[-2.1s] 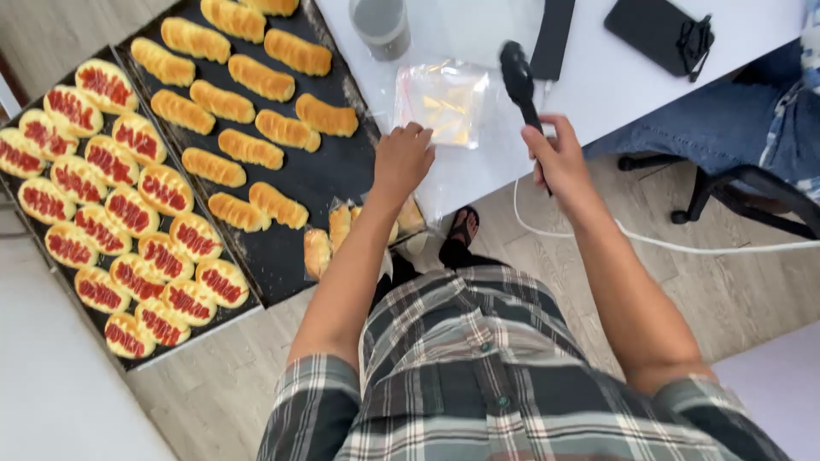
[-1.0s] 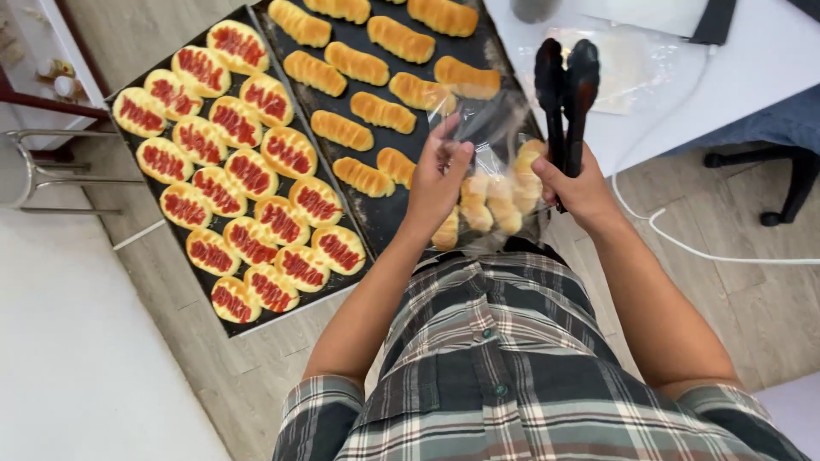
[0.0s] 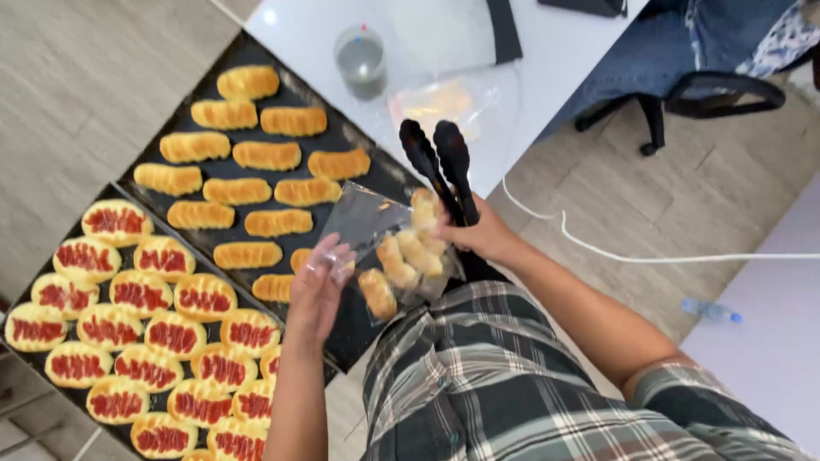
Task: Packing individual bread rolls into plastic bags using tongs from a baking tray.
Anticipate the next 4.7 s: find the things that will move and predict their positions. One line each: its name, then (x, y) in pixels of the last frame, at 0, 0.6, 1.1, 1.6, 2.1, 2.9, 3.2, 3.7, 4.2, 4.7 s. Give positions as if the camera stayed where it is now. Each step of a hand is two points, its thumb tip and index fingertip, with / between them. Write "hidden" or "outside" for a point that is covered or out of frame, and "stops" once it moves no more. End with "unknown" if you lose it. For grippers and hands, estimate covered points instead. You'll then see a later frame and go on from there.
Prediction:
black tongs: (447, 177) (473, 128) (453, 215) (381, 297) (342, 309) (359, 278) (374, 267) (330, 303) (342, 245) (347, 255)
clear plastic bag: (378, 237) (452, 210) (341, 239) (252, 307) (279, 299) (326, 284) (346, 262) (308, 311) (201, 379) (234, 385)
left hand: (322, 268)/(331, 236) (445, 232)/(438, 228) (354, 237)/(346, 240) (286, 297)/(284, 291) (297, 331)/(288, 300) (321, 281)/(305, 252) (344, 283)/(306, 266) (300, 320)/(277, 305) (165, 423)/(169, 386) (193, 428)/(204, 391)
right hand: (434, 232)/(442, 212) (491, 171)/(491, 159) (491, 214)/(458, 214) (408, 298)/(394, 300) (366, 313)/(368, 329) (375, 284)/(400, 304) (393, 276)/(385, 259) (351, 309)/(347, 301) (343, 255)/(363, 229) (341, 261)/(360, 257)

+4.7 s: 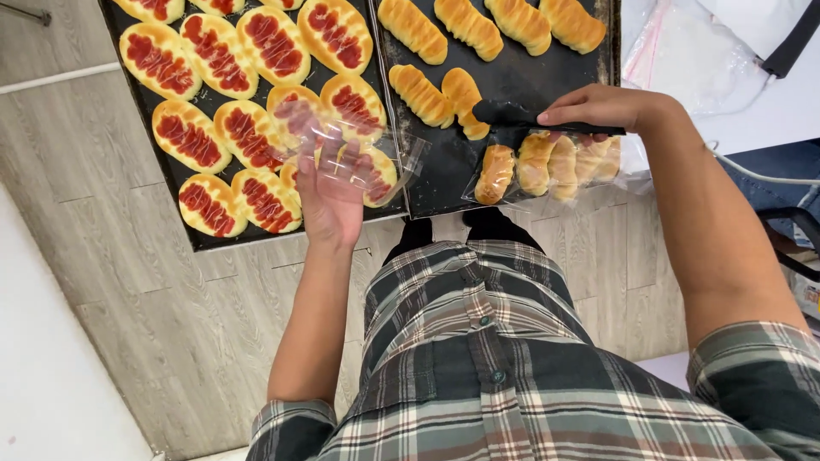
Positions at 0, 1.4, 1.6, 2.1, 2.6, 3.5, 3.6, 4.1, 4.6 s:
black tongs: (541, 120) (549, 119) (551, 95) (533, 117) (506, 129) (578, 150) (586, 149) (577, 135) (539, 137)
golden ridged bread roll: (465, 104) (491, 112) (491, 96) (478, 110) (469, 119) (551, 137) (557, 126) (567, 119) (529, 94)
clear plastic bag: (359, 151) (510, 180) (524, 180) (425, 178) (375, 164) (658, 114) (656, 113) (645, 132) (566, 115)
left hand: (305, 160)/(313, 133) (375, 198)/(383, 157) (380, 204)/(392, 158) (335, 193)/(348, 151) (307, 160)/(331, 128) (518, 127)/(494, 86) (529, 131)/(497, 93) (499, 131)/(475, 106) (492, 122)/(472, 88)
right hand: (539, 121)/(541, 133) (555, 122)/(555, 129) (557, 98)/(550, 105) (537, 121)/(535, 122) (512, 135)/(515, 128) (603, 173)/(590, 150) (608, 166)/(592, 147) (600, 153)/(585, 144) (546, 160)/(541, 148)

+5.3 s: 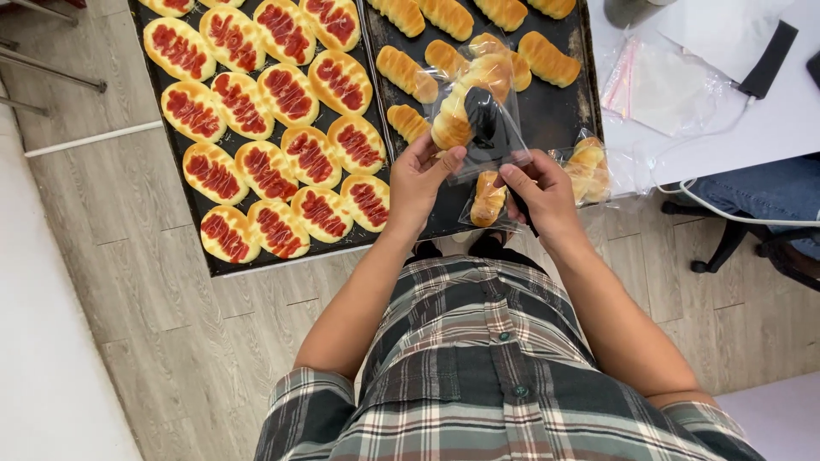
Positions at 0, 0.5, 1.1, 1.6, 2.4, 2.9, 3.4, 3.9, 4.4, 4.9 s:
black tongs: (497, 147) (505, 149) (569, 185) (634, 144) (653, 97) (649, 90) (700, 42) (757, 62) (778, 56) outside
golden ridged bread roll: (466, 100) (470, 109) (427, 198) (456, 201) (468, 204) stops
clear plastic bag: (478, 113) (493, 120) (449, 195) (463, 201) (467, 208) stops
clear plastic bag: hidden hidden hidden hidden hidden (656, 85) (662, 80) (713, 79) (700, 88) (786, 37)
clear plastic bag: hidden hidden hidden hidden hidden hidden hidden (756, 59) (721, 103) (781, 6)
left hand: (467, 149)/(449, 122) (496, 176)/(481, 151) (440, 161)/(441, 157) (455, 189)/(449, 177) (569, 113)/(569, 104) (589, 123)/(583, 115) (532, 141)/(535, 137) (447, 153)/(457, 145) (449, 162)/(459, 153) (605, 132)/(603, 105)
right hand: (505, 165)/(505, 163) (513, 167)/(517, 159) (592, 187)/(585, 228) (601, 168)/(605, 159) (669, 112)/(665, 76) (664, 101)/(665, 90) (684, 73)/(688, 69) (727, 74)/(729, 66) (735, 57)/(751, 51) (802, 23)/outside

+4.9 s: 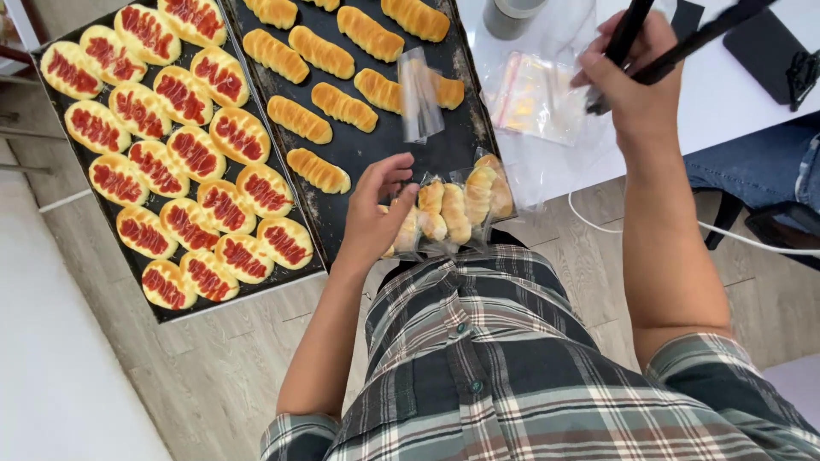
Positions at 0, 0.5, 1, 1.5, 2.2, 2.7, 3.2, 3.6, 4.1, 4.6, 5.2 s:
black tongs: (653, 45) (479, 73) (376, 88) (546, 39) (572, 85) (497, 138) (443, 169) (378, 208) (352, 237) (325, 232) (320, 240)
clear plastic bag: (574, 70) (399, 192) (329, 252) (254, 219) (378, 173) (438, 193) (359, 198) (322, 213) (325, 237) (300, 224) (275, 242)
clear plastic bag: (419, 95) (419, 95) (371, 139) (473, 73) (540, 100) hidden hidden hidden hidden hidden hidden
left hand: (414, 186)/(412, 158) (378, 212)/(373, 203) (305, 268)/(301, 267) (237, 247)/(246, 222) (381, 189)/(393, 182) (410, 187)/(435, 174) (334, 214)/(327, 196) (296, 219)/(297, 200) (320, 239)/(326, 203) (254, 224)/(259, 178) (211, 261)/(231, 225)
right hand: (584, 56)/(605, 36) (464, 139)/(474, 126) (389, 113)/(390, 82) (525, 87)/(543, 78) (559, 131)/(546, 120) (465, 185)/(475, 166) (457, 181)/(450, 152) (399, 219)/(395, 197) (349, 265)/(352, 210) (330, 267)/(342, 213) (326, 249)/(339, 228)

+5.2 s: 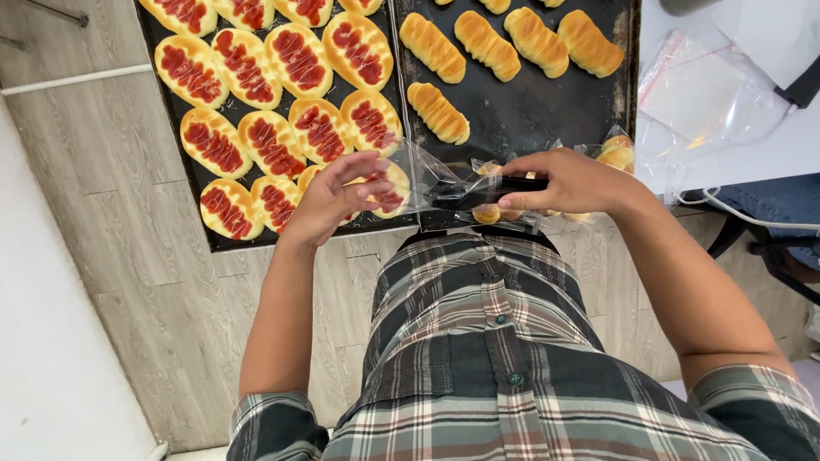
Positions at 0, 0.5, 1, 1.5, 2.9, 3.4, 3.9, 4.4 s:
black tongs: (484, 190) (450, 194) (499, 138) (478, 122) (521, 132) (472, 129) (492, 205) (491, 201)
golden ridged bread roll: (438, 113) (438, 113) (427, 120) (396, 129) (465, 105) (448, 97) (434, 200) (427, 179)
clear plastic bag: (436, 182) (419, 190) (343, 190) (333, 191) (342, 187) (340, 182) (397, 139) (437, 130)
left hand: (370, 191)/(376, 153) (383, 193)/(378, 158) (293, 195)/(310, 171) (285, 201)/(301, 176) (288, 189)/(312, 164) (294, 188)/(318, 161) (372, 117)/(380, 112) (442, 96)/(429, 64)
right hand: (503, 202)/(500, 180) (461, 206)/(463, 185) (500, 139)/(503, 143) (478, 153)/(499, 104) (517, 124)/(520, 145) (476, 135)/(486, 136) (502, 218)/(488, 191) (499, 211)/(486, 190)

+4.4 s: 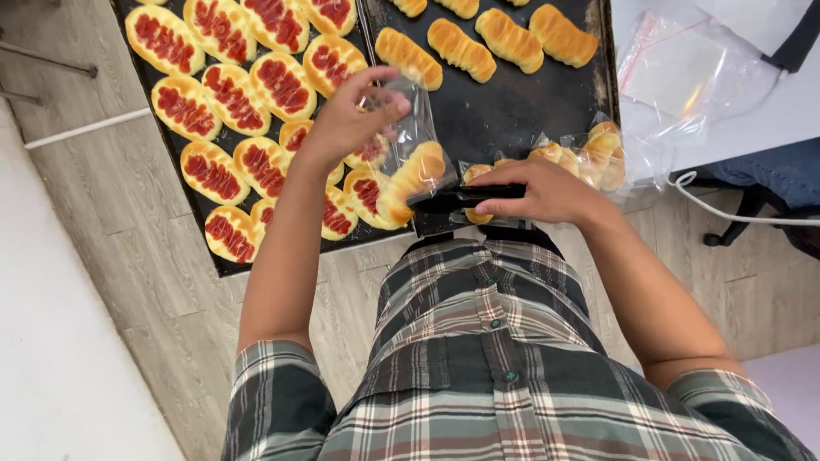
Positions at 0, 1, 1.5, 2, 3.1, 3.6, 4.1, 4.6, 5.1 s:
black tongs: (471, 197) (493, 169) (507, 167) (505, 180) (494, 178) (484, 164) (491, 161) (488, 169) (580, 159)
golden ridged bread roll: (411, 183) (428, 151) (437, 135) (450, 118) (443, 90) (475, 90) (456, 84) (453, 111) (454, 177)
clear plastic bag: (410, 134) (460, 104) (451, 97) (460, 77) (448, 99) (483, 109) (468, 98) (456, 127) (458, 186)
left hand: (408, 101)/(397, 73) (465, 110)/(417, 23) (456, 122)/(437, 68) (455, 94)/(433, 55) (446, 136)/(414, 86) (486, 152)/(469, 111) (465, 144)/(439, 104) (464, 171)/(448, 144) (447, 190)/(474, 191)
right hand: (479, 207)/(468, 188) (502, 183)/(493, 156) (514, 180)/(501, 157) (522, 193)/(504, 167) (492, 196)/(490, 169) (499, 183)/(492, 170) (511, 186)/(499, 176) (498, 184)/(492, 181) (596, 162)/(587, 194)

